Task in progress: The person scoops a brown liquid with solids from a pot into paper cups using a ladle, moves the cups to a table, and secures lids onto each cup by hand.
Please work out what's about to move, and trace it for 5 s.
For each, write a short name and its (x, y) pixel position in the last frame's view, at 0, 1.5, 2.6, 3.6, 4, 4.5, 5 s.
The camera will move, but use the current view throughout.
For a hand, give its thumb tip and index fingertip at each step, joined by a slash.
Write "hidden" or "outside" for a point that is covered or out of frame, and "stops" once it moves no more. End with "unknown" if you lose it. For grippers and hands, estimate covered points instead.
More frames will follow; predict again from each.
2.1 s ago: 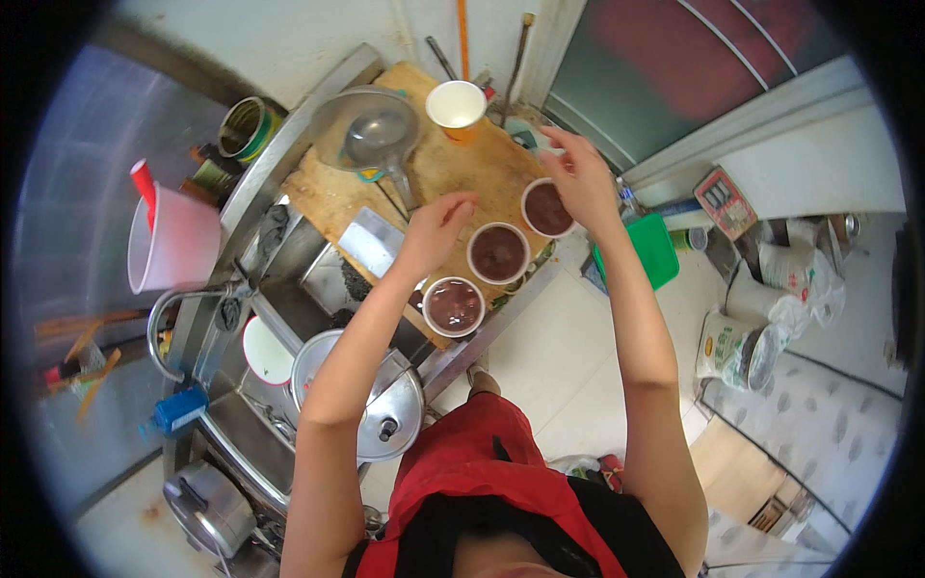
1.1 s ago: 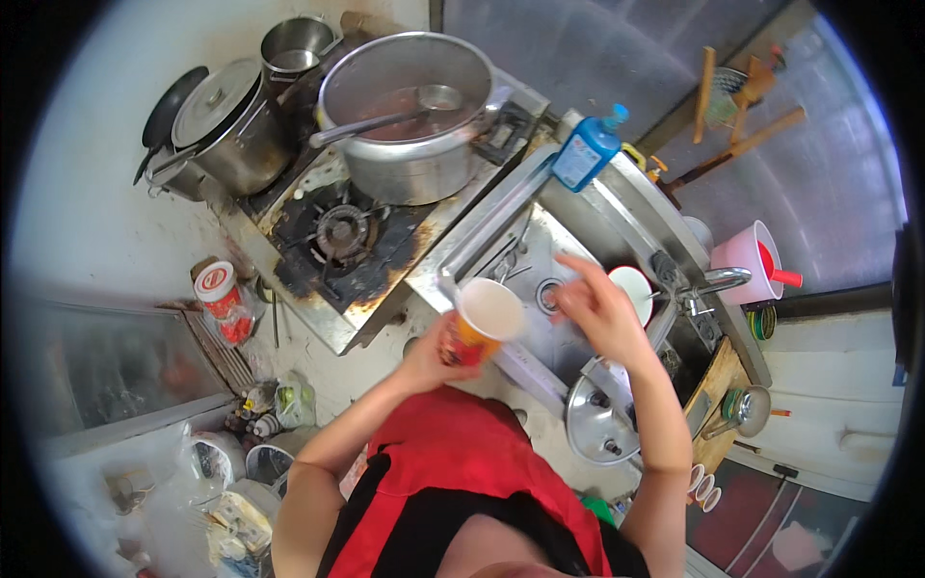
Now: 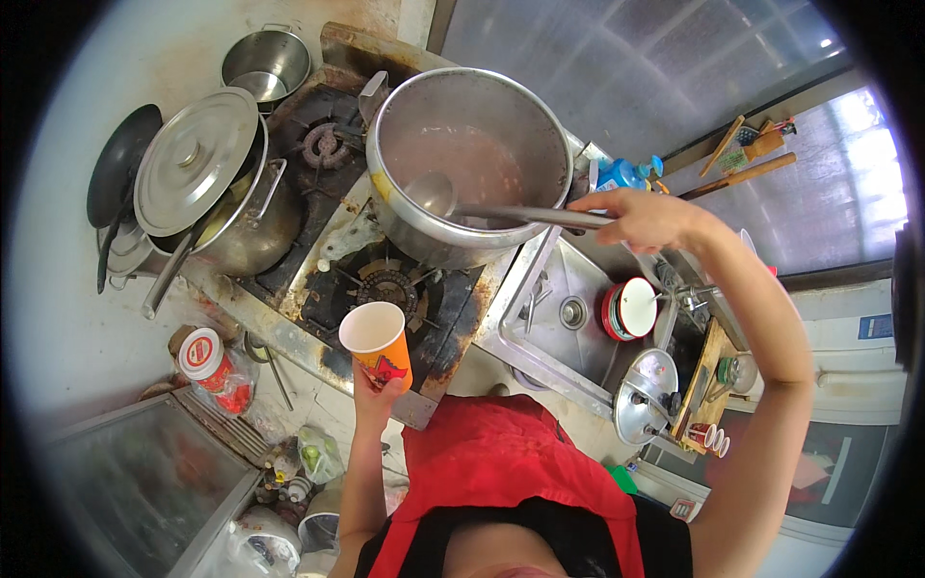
orange printed paper cup: (377, 344) (373, 329) (414, 168) (445, 147) (441, 143) (408, 160) (371, 227)
long steel ladle: (499, 212) (515, 176) (624, 163) (707, 177) (695, 173) (638, 146) (515, 173)
left hand: (403, 377)/(372, 341) (401, 363)/(367, 327) (438, 215)/(388, 167) (476, 194)/(426, 149) (476, 189)/(424, 148) (449, 207)/(394, 164) (414, 268)/(359, 224)
right hand: (600, 239)/(575, 214) (579, 218)/(579, 211) (691, 266)/(674, 243) (760, 326)/(767, 285) (753, 331)/(771, 297) (705, 267)/(706, 231) (572, 216)/(571, 201)

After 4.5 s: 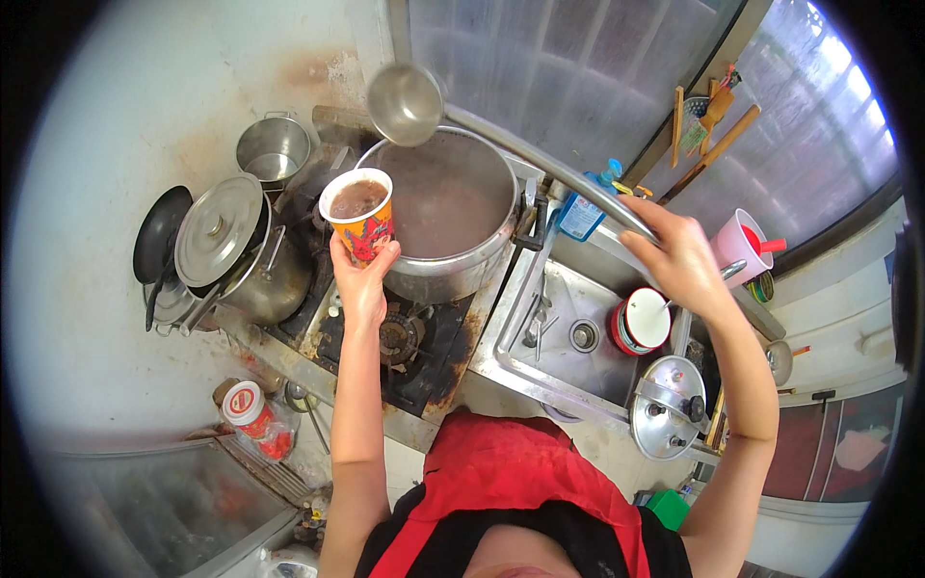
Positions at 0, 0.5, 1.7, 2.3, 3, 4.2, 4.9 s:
orange printed paper cup: (360, 214) (334, 270) (375, 240) (380, 270) (627, 379) (803, 418) (784, 408)
long steel ladle: (517, 150) (463, 205) (524, 181) (488, 203) (455, 209) stops
left hand: (397, 244)/(355, 219) (378, 297)/(336, 268) (405, 264)/(371, 241) (407, 294)/(371, 263) (560, 393)/(560, 357) (763, 420)/(770, 399) (676, 398)/(675, 386)
right hand: (629, 240)/(625, 205) (520, 234)/(520, 221) (681, 324)/(683, 277) (571, 267)/(567, 246) (612, 412)/(633, 327) (776, 421)/(794, 406) (759, 414)/(775, 399)

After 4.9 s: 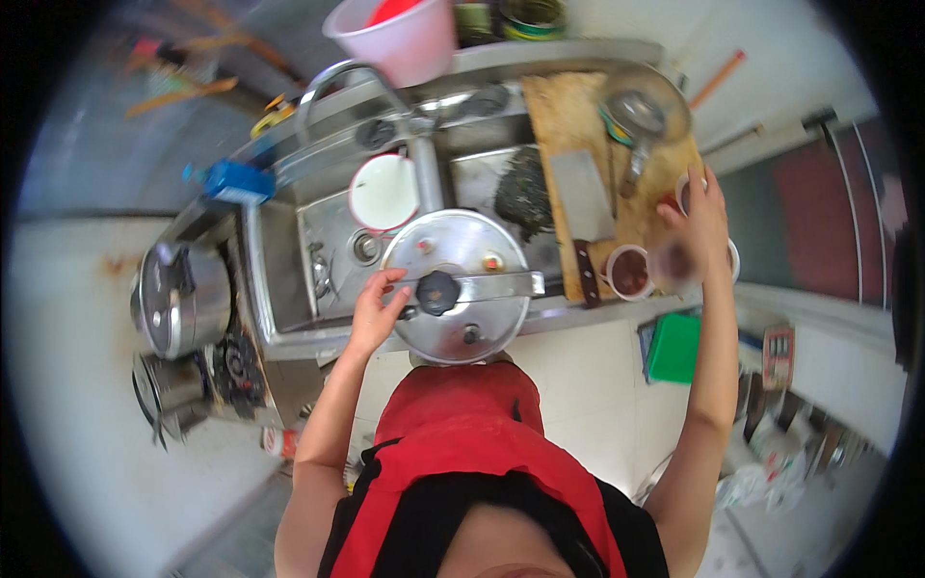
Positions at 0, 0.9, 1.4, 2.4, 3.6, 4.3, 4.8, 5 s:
long steel ladle: (194, 271) (194, 271) (186, 309) (187, 323) (178, 377) (185, 393) (170, 353) (164, 316)
pressure cooker lid: (457, 286) (455, 294) (338, 302) (268, 296) (134, 307) (157, 304) stops
left hand: (407, 291)/(403, 274) (176, 312)/(154, 310) (160, 361)/(156, 356) (171, 401)/(181, 407) (194, 464)/(183, 464) (205, 475)/(194, 476) (183, 447)/(171, 446) (170, 422)/(154, 415)
right hand: (663, 212)/(686, 171) (479, 298)/(461, 269) (356, 310)/(333, 279) (260, 295)/(237, 271) (115, 289)/(108, 295) (139, 290)/(132, 294) (130, 295)/(119, 272) (152, 287)/(144, 267)

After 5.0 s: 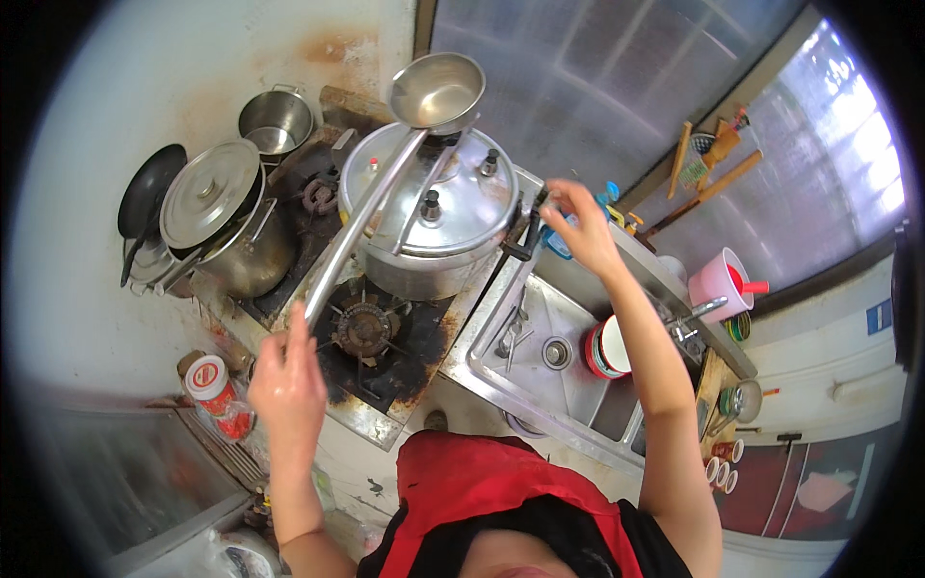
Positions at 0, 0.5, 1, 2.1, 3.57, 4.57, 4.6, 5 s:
long steel ladle: (376, 195) (461, 193) (471, 196) hidden hidden hidden hidden hidden
left hand: (304, 344)/(295, 305) (400, 306)/(416, 260) (410, 312)/(420, 273) (580, 567)/(582, 558) outside outside stops
right hand: (542, 212)/(548, 183) (597, 393)/(601, 378) (592, 479)/(595, 467) outside outside outside outside outside

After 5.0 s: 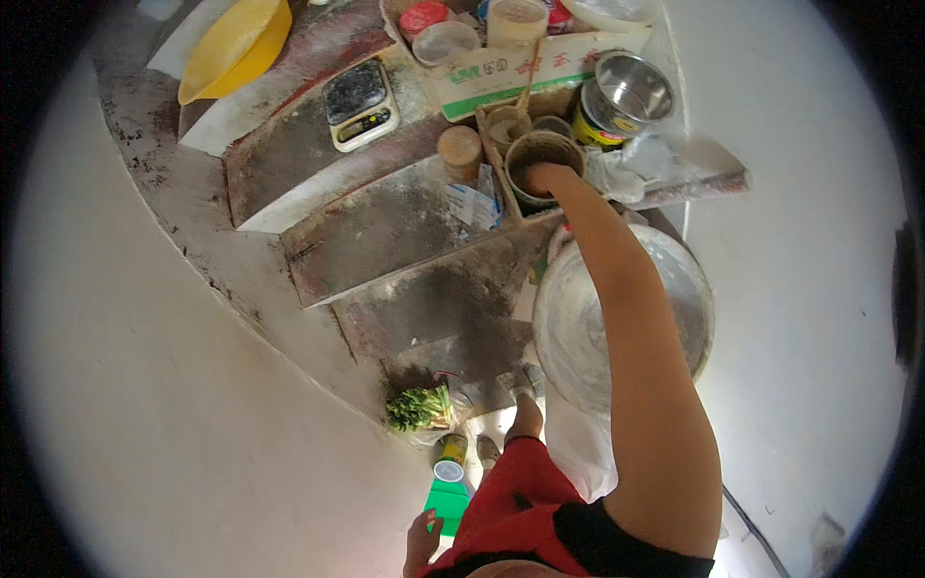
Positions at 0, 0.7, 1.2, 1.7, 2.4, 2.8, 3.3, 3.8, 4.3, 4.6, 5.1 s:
small clear plastic cup of sugar: hidden hidden hidden hidden hidden hidden (515, 186) (542, 159) (449, 232) (406, 445) outside
left hand: (441, 520)/(434, 512) (446, 519)/(440, 514) (446, 517)/(440, 511) (444, 514)/(437, 507) (447, 512)/(442, 505) (445, 509)/(440, 505) (438, 504)/(433, 496) (439, 509)/(432, 500) (456, 534)/(447, 526) (480, 563)/(471, 556) outside
right hand: (529, 179)/(527, 179) (526, 163)/(522, 160) (535, 182)/(535, 178) (549, 180)/(544, 173) (546, 187)/(545, 183) (543, 188)/(539, 185) (560, 174)/(562, 170) (563, 153)/(564, 153) (472, 225)/(474, 222) (411, 442)/(407, 431) outside

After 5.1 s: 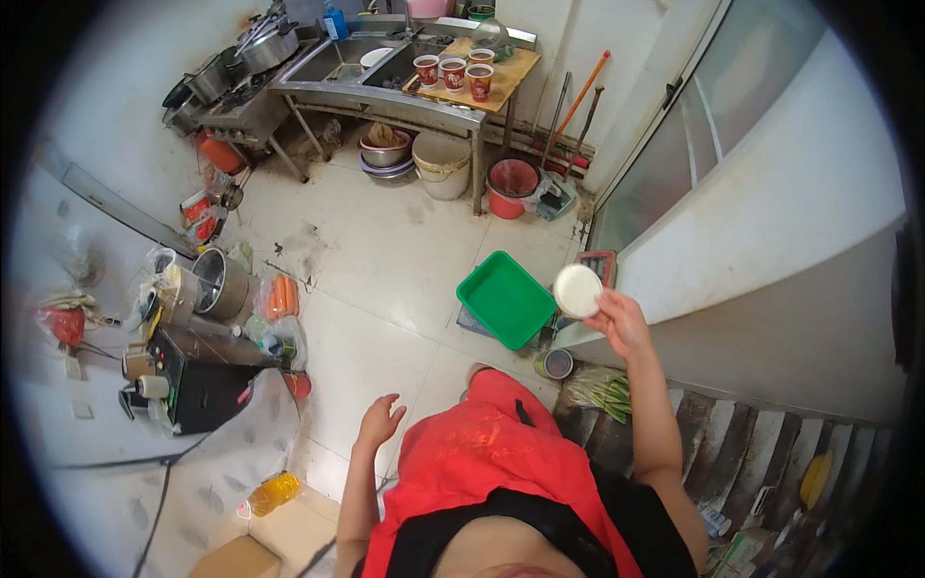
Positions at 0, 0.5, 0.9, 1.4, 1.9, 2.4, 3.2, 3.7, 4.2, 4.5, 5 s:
small clear plastic cup of sugar: (578, 290) (444, 125) (475, 77) (508, 82) (504, 83) (504, 66) (501, 62) (485, 63) (471, 68) (472, 67) (441, 61)
left hand: (404, 407)/(397, 395) (324, 313)/(323, 310) (301, 327)/(302, 332) (298, 177)/(300, 182) (308, 213)/(310, 215) (322, 187)/(322, 192) (319, 203)/(319, 208) (318, 201)/(318, 205) (316, 205)/(316, 210) (315, 209)/(315, 214) (313, 217)/(313, 222)
right hand: (600, 297)/(589, 293) (463, 123)/(458, 124) (487, 79)/(485, 82) (513, 83)/(515, 87) (510, 84)/(514, 86) (510, 67)/(512, 71) (507, 63)/(511, 64) (493, 63)/(496, 65) (478, 69)/(481, 70) (479, 68)/(482, 68) (448, 64)/(452, 62)

